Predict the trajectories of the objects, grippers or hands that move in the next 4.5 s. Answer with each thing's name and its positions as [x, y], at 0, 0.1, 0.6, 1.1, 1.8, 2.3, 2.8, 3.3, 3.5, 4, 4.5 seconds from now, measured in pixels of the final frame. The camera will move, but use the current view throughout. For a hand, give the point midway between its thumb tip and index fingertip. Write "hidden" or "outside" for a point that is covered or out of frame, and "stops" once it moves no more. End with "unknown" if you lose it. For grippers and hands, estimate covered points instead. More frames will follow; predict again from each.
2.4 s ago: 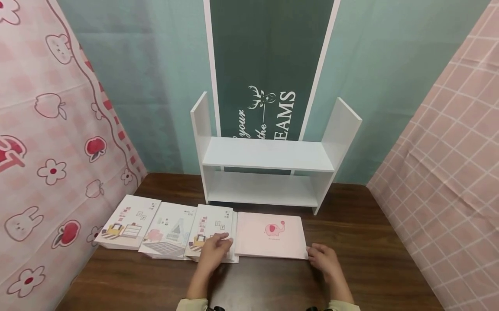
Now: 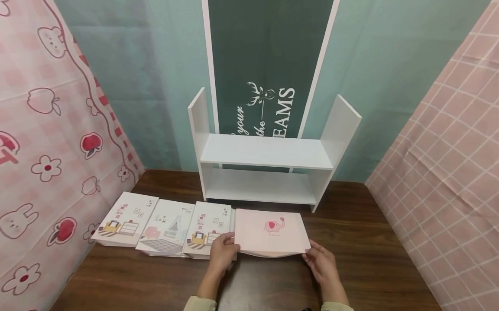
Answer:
pink elephant notebooks: [271, 232] [272, 231] [271, 229] [271, 224] [269, 209] [270, 197] [271, 185] [272, 175] [270, 175] [272, 167] [275, 162]
left hand: [241, 244] [240, 244] [237, 242] [235, 235] [230, 221] [230, 209] [230, 196] [228, 184] [226, 184] [227, 175] [234, 165]
right hand: [314, 249] [314, 251] [313, 249] [311, 241] [312, 226] [316, 215] [316, 201] [318, 190] [315, 193] [321, 184] [319, 176]

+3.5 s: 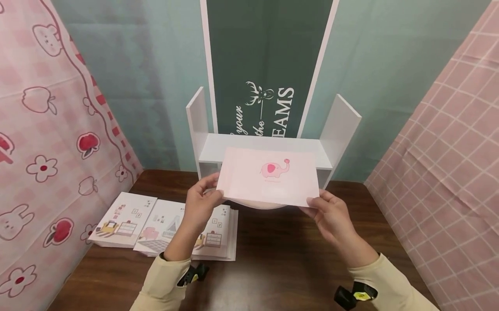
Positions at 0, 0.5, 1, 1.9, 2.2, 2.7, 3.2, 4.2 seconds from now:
pink elephant notebooks: [269, 175] [272, 167] [274, 163] [273, 150] [269, 148] stops
left hand: [225, 184] [225, 176] [232, 166] [238, 155] [238, 153] [237, 153] [239, 154] [228, 166]
right hand: [314, 194] [320, 184] [318, 176] [312, 153] [311, 151] [309, 150] [307, 154] [303, 167]

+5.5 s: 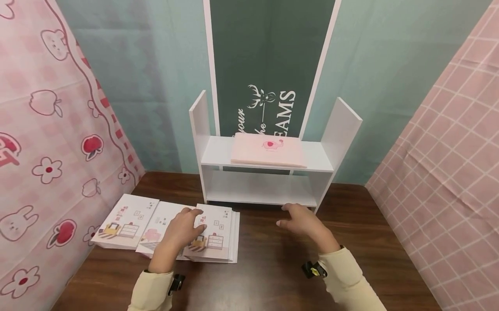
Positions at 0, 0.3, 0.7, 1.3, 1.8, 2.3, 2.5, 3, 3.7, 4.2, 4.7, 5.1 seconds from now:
white notebook stack with yellow illustration: [212, 232] [212, 232] [212, 232] [212, 232] [212, 232] [212, 232] [215, 229] [216, 229] [220, 234] [221, 236] [221, 230] [224, 224]
left hand: [206, 222] [203, 227] [205, 234] [204, 241] [204, 239] [199, 243] [197, 244] [197, 245] [199, 252] [201, 254] [200, 250] [203, 243]
right hand: [286, 218] [282, 224] [276, 232] [264, 242] [250, 247] [245, 251] [240, 254] [243, 254] [244, 262] [246, 264] [247, 257] [250, 250]

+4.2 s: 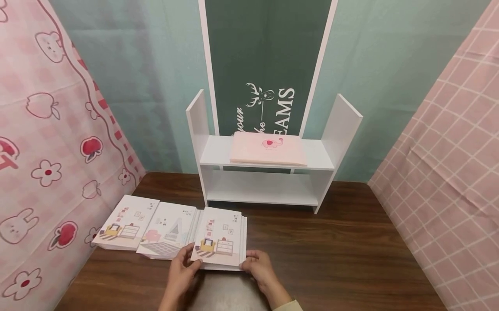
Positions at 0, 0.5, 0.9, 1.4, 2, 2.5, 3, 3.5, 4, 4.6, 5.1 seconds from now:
white notebook stack with yellow illustration: [219, 237] [219, 232] [221, 225] [223, 218] [223, 210] [224, 202] [225, 193] [225, 187] stops
left hand: [201, 255] [200, 251] [203, 243] [205, 238] [203, 230] [207, 220] [209, 211] [209, 203] [212, 195] stops
right hand: [247, 264] [247, 257] [250, 250] [252, 238] [252, 233] [254, 224] [254, 215] [254, 207] [255, 203] [250, 205] [249, 208]

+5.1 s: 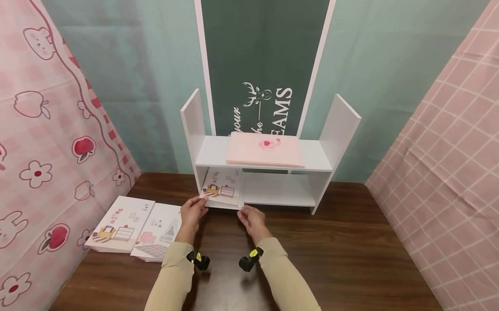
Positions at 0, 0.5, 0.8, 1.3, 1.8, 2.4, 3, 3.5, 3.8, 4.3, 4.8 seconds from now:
left hand: [208, 198] [207, 205] [203, 215] [198, 229] [196, 237] [182, 239] [165, 240] [151, 244] [143, 245] [142, 248] [139, 248]
right hand: [245, 209] [247, 213] [246, 218] [245, 227] [242, 234] [227, 244] [213, 249] [201, 255] [197, 258] [197, 257] [191, 257]

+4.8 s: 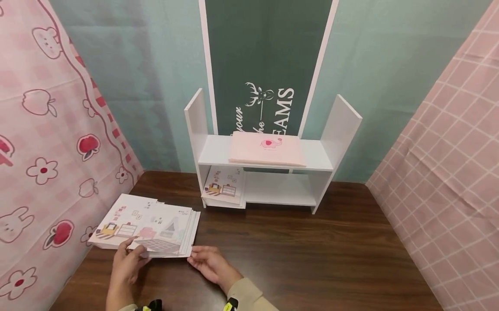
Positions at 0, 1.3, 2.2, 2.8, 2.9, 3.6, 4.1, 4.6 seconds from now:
white notebook stack with tower illustration: [165, 230] [180, 226] [209, 222] [222, 222] [225, 222] [248, 207] [256, 196] [257, 189]
left hand: [142, 245] [158, 249] [189, 245] [202, 243] [204, 243] [229, 226] [237, 212] [241, 205]
right hand: [193, 255] [213, 259] [241, 252] [255, 250] [258, 250] [280, 236] [284, 223] [285, 213]

